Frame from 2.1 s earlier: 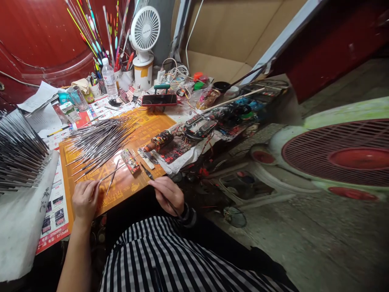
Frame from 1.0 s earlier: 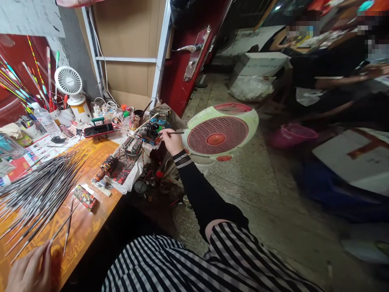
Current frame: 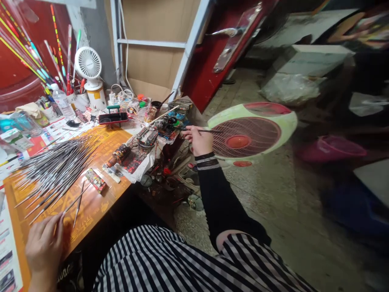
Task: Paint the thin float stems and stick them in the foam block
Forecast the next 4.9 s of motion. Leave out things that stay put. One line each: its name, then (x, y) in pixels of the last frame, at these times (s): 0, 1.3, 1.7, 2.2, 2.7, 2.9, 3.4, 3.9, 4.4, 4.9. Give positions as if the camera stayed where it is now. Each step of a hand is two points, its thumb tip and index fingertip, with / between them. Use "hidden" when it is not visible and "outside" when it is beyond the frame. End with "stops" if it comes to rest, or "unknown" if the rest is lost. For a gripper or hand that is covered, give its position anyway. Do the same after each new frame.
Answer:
thin black paintbrush: (198, 131) (91, 240) (91, 240) (93, 242) (99, 247) (98, 248) (95, 247) (96, 240) (121, 199) (106, 185)
thin dark float stem: (72, 205) (72, 215) (71, 216) (71, 214) outside outside outside hidden hidden hidden
thin dark float stem: (78, 205) (78, 205) (78, 205) (78, 205) (78, 205) (78, 205) (78, 205) (78, 205) (66, 200) (74, 203)
left hand: (62, 219)/(61, 213) (64, 225)/(66, 221) (64, 225)/(67, 221) (59, 227)/(63, 224) outside outside outside (47, 247)/(46, 246) (56, 217)/(59, 212) (60, 221)/(62, 213)
right hand: (193, 123)/(188, 127) (94, 241)/(79, 239) (95, 240)/(79, 238) (99, 240)/(83, 243) (100, 246)/(87, 252) (100, 247)/(86, 253) (99, 246)/(85, 252) (99, 241)/(84, 242) (119, 197)/(109, 192) (107, 188)/(98, 177)

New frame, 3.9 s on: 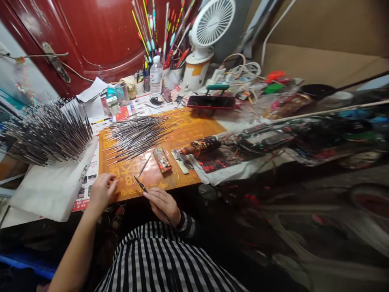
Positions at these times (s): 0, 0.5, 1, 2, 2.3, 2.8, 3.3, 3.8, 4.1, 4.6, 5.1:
thin black paintbrush: (151, 199) (189, 182) (176, 162) (154, 189) (148, 193) (146, 193) (146, 192) (151, 197) (170, 191) (170, 187) (169, 186)
thin dark float stem: (143, 167) (136, 157) (141, 162) (141, 166) (140, 168) (141, 168) (141, 167) stops
left hand: (116, 180)/(115, 179) (126, 166)/(128, 164) (127, 169)/(130, 165) (130, 171)/(131, 170) stops
right hand: (152, 201)/(144, 193) (185, 180)/(180, 169) (173, 166)/(171, 151) (156, 195)/(150, 185) (149, 197)/(142, 188) (147, 197)/(141, 188) (147, 197)/(141, 188) (151, 198)/(143, 190) (167, 192)/(163, 183) (168, 189)/(163, 179) (167, 188)/(162, 178)

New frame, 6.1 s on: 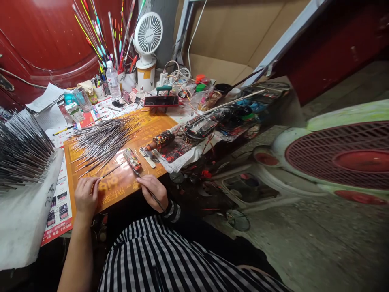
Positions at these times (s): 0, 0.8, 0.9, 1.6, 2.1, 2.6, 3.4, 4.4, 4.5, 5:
thin black paintbrush: (148, 189) (260, 191) (306, 193) (286, 202) (289, 205) (284, 212) (270, 214) (266, 217) stops
thin dark float stem: (109, 173) (190, 188) (217, 189) (263, 223) (270, 229) (274, 237) (263, 241) (267, 245) (267, 245) (263, 245)
small flat pale blade: (148, 158) (148, 158) (148, 158) (148, 158) (150, 165) (215, 197) (235, 196) (235, 197) stops
left hand: (99, 181)/(101, 180) (151, 188)/(151, 182) (159, 181)/(155, 168) (166, 177)/(153, 169) (149, 175)/(144, 168) (198, 197)/(208, 194) (217, 201)/(226, 198) (221, 202)/(225, 197) (221, 202)/(224, 197) (222, 205)/(226, 201)
right hand: (143, 186)/(136, 180) (240, 174)/(234, 168) (283, 175)/(278, 166) (253, 189)/(245, 183) (257, 194)/(247, 187) (248, 199)/(241, 193) (235, 201)/(228, 198) stops

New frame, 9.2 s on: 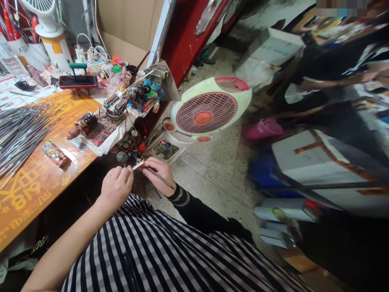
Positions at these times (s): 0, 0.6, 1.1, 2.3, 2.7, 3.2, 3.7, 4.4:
thin black paintbrush: (155, 174) (155, 175) (156, 172) (156, 171) (158, 167) (156, 162) (161, 150) (67, 182)
thin dark float stem: (156, 190) (156, 191) (153, 191) (155, 191) (153, 189) (149, 184) (124, 174) outside
small flat pale blade: (137, 165) (138, 166) (138, 165) (139, 166) (109, 153) (74, 153) (72, 157) (72, 157)
left hand: (130, 174)/(133, 169) (131, 176)/(134, 170) (129, 174)/(134, 166) (131, 176)/(136, 169) (109, 170)/(109, 157) (82, 167)/(78, 157) (99, 185)/(104, 182) outside
right hand: (142, 168)/(137, 168) (142, 168)/(137, 168) (141, 168)/(136, 168) (141, 168)/(137, 168) (142, 163)/(139, 162) (141, 158)/(139, 156) (142, 135)/(142, 133) (58, 186)/(59, 172)

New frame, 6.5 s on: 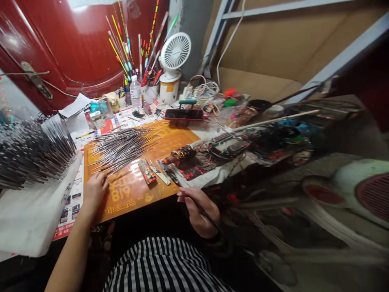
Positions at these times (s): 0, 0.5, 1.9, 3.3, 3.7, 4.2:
thin black paintbrush: (196, 204) (163, 177) (160, 203) (159, 204) (158, 204) (139, 215)
thin dark float stem: (119, 168) (124, 179) (128, 179) stops
left hand: (107, 179)/(108, 180) (110, 189)/(111, 186) (114, 188)/(116, 184) stops
right hand: (186, 197)/(180, 190) (161, 180)/(158, 167) (157, 202)/(152, 192) (156, 202)/(150, 193) (156, 200)/(150, 190) (139, 217)/(131, 209)

